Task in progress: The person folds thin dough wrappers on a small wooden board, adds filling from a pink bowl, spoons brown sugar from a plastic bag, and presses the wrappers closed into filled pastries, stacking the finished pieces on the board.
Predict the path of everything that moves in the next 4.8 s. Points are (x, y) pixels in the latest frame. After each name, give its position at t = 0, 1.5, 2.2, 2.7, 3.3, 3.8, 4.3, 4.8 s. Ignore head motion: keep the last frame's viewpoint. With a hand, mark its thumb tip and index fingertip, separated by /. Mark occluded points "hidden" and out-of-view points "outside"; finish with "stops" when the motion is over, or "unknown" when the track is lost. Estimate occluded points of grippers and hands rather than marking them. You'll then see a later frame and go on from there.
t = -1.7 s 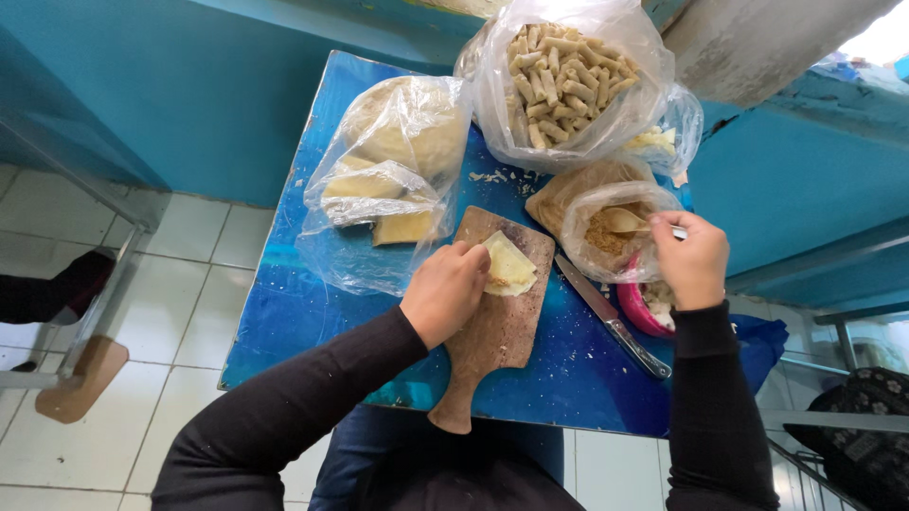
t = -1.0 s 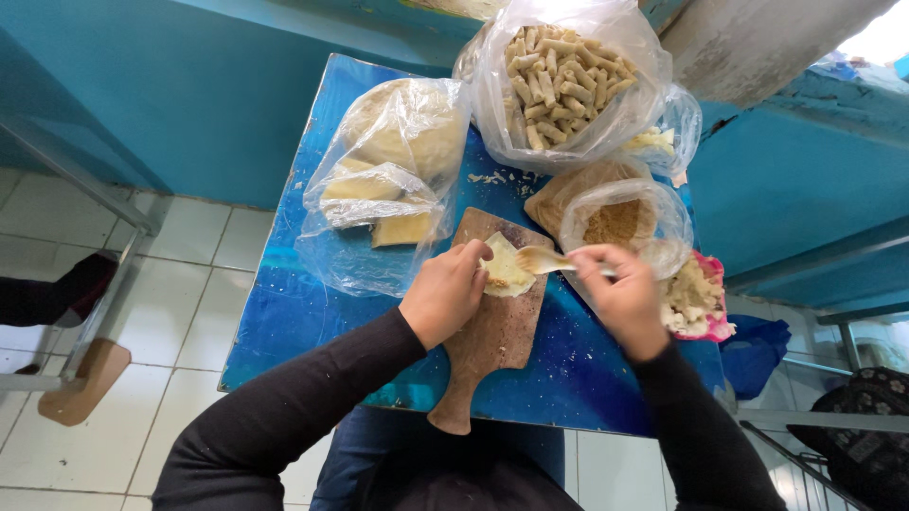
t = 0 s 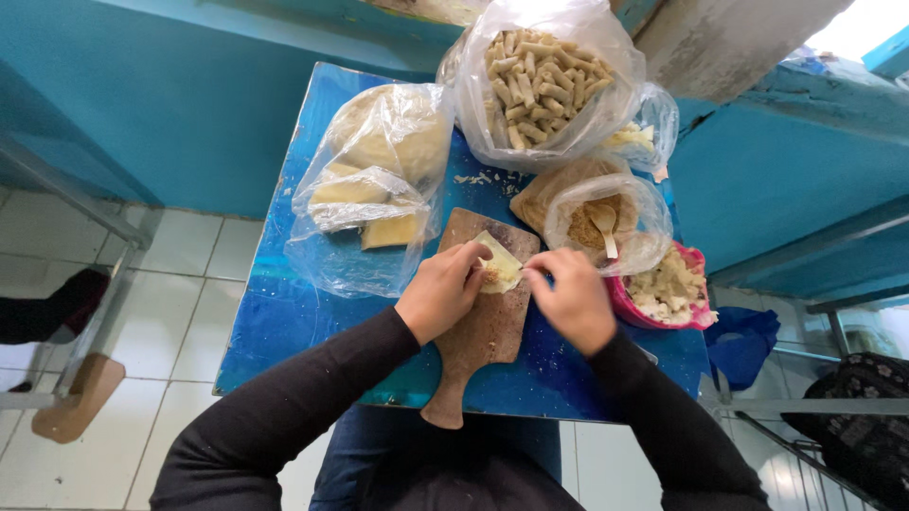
thin pale dough wrapper: (498, 265) (488, 262) (488, 255) (491, 256) (491, 262) (484, 261) stops
left hand: (481, 271)/(485, 256) (476, 276)/(479, 275) (484, 276)/(480, 273) (475, 258)/(472, 258) (473, 265)/(470, 267) (477, 273)/(468, 268) (474, 285)/(472, 277) (462, 279)/(471, 274)
right hand: (527, 273)/(531, 269) (522, 282)/(502, 263) (503, 274)/(504, 269) (510, 287)/(499, 278) (527, 297)/(503, 283) (491, 276)/(499, 275) (491, 284)/(489, 278) (497, 278)/(490, 272)

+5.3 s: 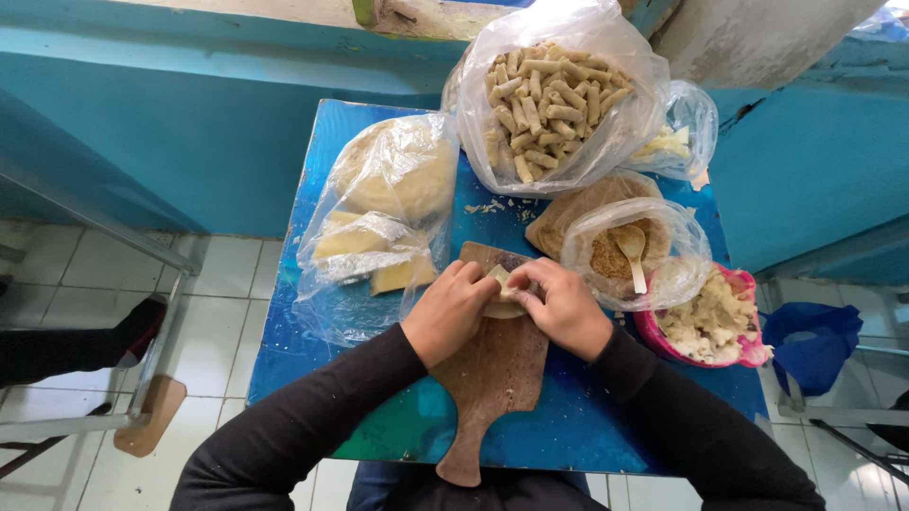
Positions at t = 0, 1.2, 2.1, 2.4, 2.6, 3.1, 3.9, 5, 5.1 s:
small pale plastic spoon: (633, 253) (633, 253) (633, 253) (633, 253) (633, 253) (631, 244) (648, 231) (519, 300) (529, 293)
left hand: (481, 305)/(489, 297) (478, 295)/(490, 277) (502, 320)/(505, 298) (487, 422)/(489, 381) (472, 471)/(473, 432) (440, 468)/(427, 456) (525, 390)/(550, 336) (480, 282)/(468, 274) (481, 281)/(470, 275)
right hand: (516, 295)/(515, 286) (521, 294)/(501, 275) (632, 175)/(643, 142) (645, 275)/(652, 264) (636, 292)/(652, 276) (618, 259)/(615, 245) (681, 213)/(675, 217) (571, 334)/(544, 317) (584, 335)/(556, 314)

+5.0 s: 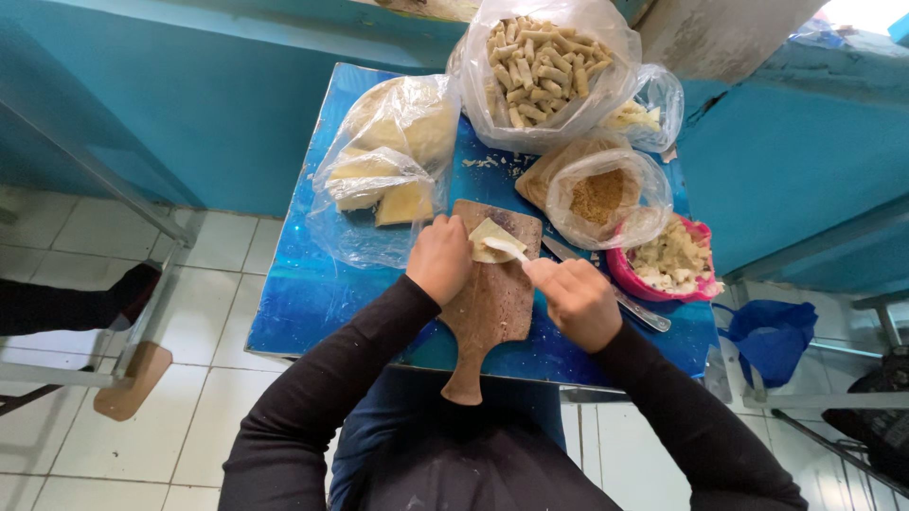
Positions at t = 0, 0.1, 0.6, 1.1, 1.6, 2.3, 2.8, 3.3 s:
small pale plastic spoon: (507, 248) (517, 242) (603, 200) (620, 208) stops
left hand: (471, 241)/(461, 234) (473, 240)/(463, 234) (481, 247)/(476, 226) (476, 247)/(477, 224) (480, 241)/(477, 216) (483, 252)/(493, 230) (488, 250)/(489, 249) (481, 255)/(494, 239)
right hand: (553, 284)/(529, 265) (564, 284)/(540, 262) (588, 233)/(590, 209) (514, 241)/(522, 241) (513, 230)/(520, 215) (504, 233)/(504, 212) (516, 253)/(510, 239) (512, 243)/(512, 217)

